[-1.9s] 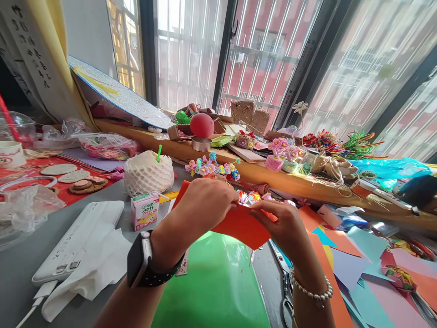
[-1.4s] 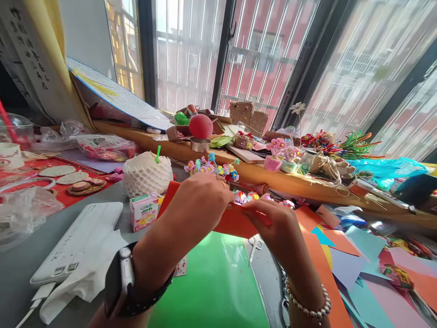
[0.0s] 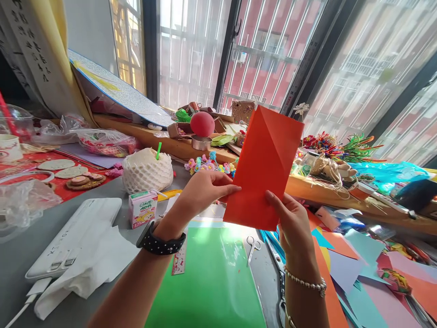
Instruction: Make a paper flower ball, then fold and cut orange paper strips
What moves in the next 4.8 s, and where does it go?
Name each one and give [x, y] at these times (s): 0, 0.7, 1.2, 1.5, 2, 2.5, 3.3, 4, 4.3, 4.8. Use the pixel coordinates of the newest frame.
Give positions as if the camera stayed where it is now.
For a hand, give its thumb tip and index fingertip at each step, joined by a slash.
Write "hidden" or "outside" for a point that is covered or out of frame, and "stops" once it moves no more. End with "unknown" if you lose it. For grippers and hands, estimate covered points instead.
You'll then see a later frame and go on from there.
folded orange paper sheet: [263, 169] [264, 156] [264, 154] [268, 149] [272, 150] [268, 152] [273, 149] [267, 153] [259, 171] [258, 195]
left hand: [243, 189]/[236, 194] [244, 188]/[238, 189] [245, 186]/[238, 190] [245, 187]/[237, 192] [249, 188]/[240, 191] [249, 190]/[242, 196] [251, 189]/[241, 202] [247, 181]/[244, 182] [242, 183]/[239, 184] [243, 193]/[239, 194]
right hand: [268, 193]/[263, 188] [269, 193]/[263, 188] [269, 194]/[265, 187] [271, 195]/[269, 190] [274, 195]/[271, 190] [274, 194]/[273, 189] [270, 194]/[269, 188] [267, 195]/[265, 189] [269, 196]/[262, 193] [269, 196]/[265, 191]

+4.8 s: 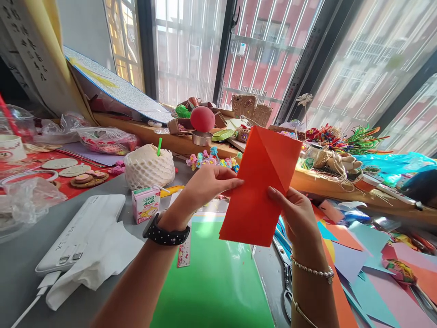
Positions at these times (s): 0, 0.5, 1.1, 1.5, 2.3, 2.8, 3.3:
folded orange paper sheet: [261, 187] [261, 200] [266, 223] [267, 226] [264, 229] [255, 231] [254, 240]
left hand: [246, 185]/[242, 187] [249, 188]/[244, 189] [261, 178]/[258, 184] [265, 183]/[255, 194] [263, 182]/[250, 193] [255, 184]/[250, 186] [247, 184]/[244, 184]
right hand: [273, 188]/[268, 183] [279, 185]/[274, 182] [289, 191]/[282, 184] [299, 189]/[294, 186] [299, 188]/[298, 184] [293, 190]/[297, 191] [288, 190]/[288, 192]

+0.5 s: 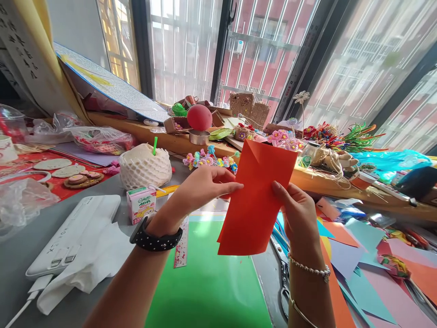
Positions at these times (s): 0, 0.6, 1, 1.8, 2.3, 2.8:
folded orange paper sheet: [257, 199] [261, 222] [262, 225] [259, 228] [250, 230] [249, 239]
left hand: [245, 187]/[240, 188] [255, 177]/[253, 183] [259, 182]/[250, 193] [258, 181]/[245, 192] [249, 183]/[245, 185] [242, 183]/[239, 183]
right hand: [274, 184]/[270, 180] [284, 190]/[278, 183] [294, 187]/[289, 185] [294, 186]/[293, 183] [288, 188]/[292, 190] [283, 188]/[283, 190]

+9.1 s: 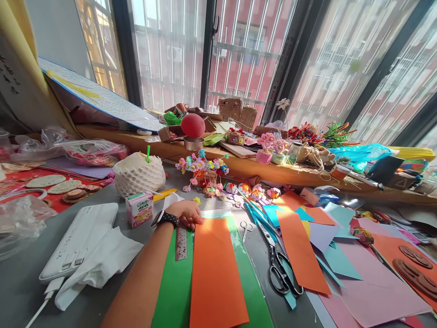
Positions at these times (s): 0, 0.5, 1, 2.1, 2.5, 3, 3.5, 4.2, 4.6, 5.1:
folded orange paper sheet: [217, 267] [217, 267] [217, 267] [217, 267] [217, 267] [227, 264] [236, 265] [242, 265] [250, 267] [250, 260]
left hand: [207, 228]/[198, 223] [205, 226]/[198, 224] [207, 227]/[197, 222] [208, 227]/[197, 223] [207, 227]/[197, 223] [220, 219]/[213, 219] [228, 212]/[225, 215] [234, 216]/[229, 218] [244, 212]/[234, 215] [245, 208]/[232, 212]

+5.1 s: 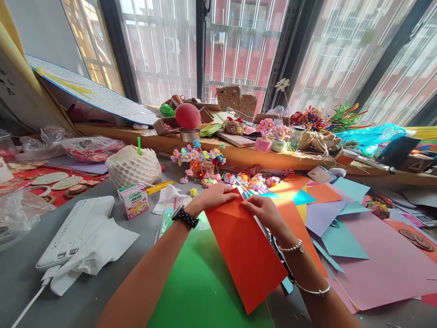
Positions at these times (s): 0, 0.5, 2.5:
folded orange paper sheet: [243, 248] [229, 226] [231, 228]
left hand: [240, 197]/[227, 201] [228, 184]/[223, 189] [219, 210]/[214, 209]
right hand: [242, 203]/[244, 209] [243, 206]/[247, 214] [283, 207]/[288, 202]

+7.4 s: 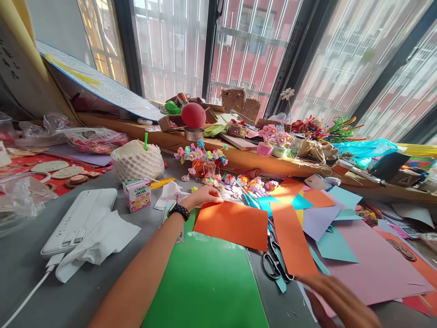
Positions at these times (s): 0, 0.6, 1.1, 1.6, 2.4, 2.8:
folded orange paper sheet: [232, 224] [235, 208] [224, 196] [232, 202] [240, 202] [230, 198]
left hand: [224, 202]/[219, 204] [230, 185]/[229, 186] [216, 174]/[214, 177] [230, 182]/[229, 183] [230, 179]/[230, 177] [223, 178]/[222, 180]

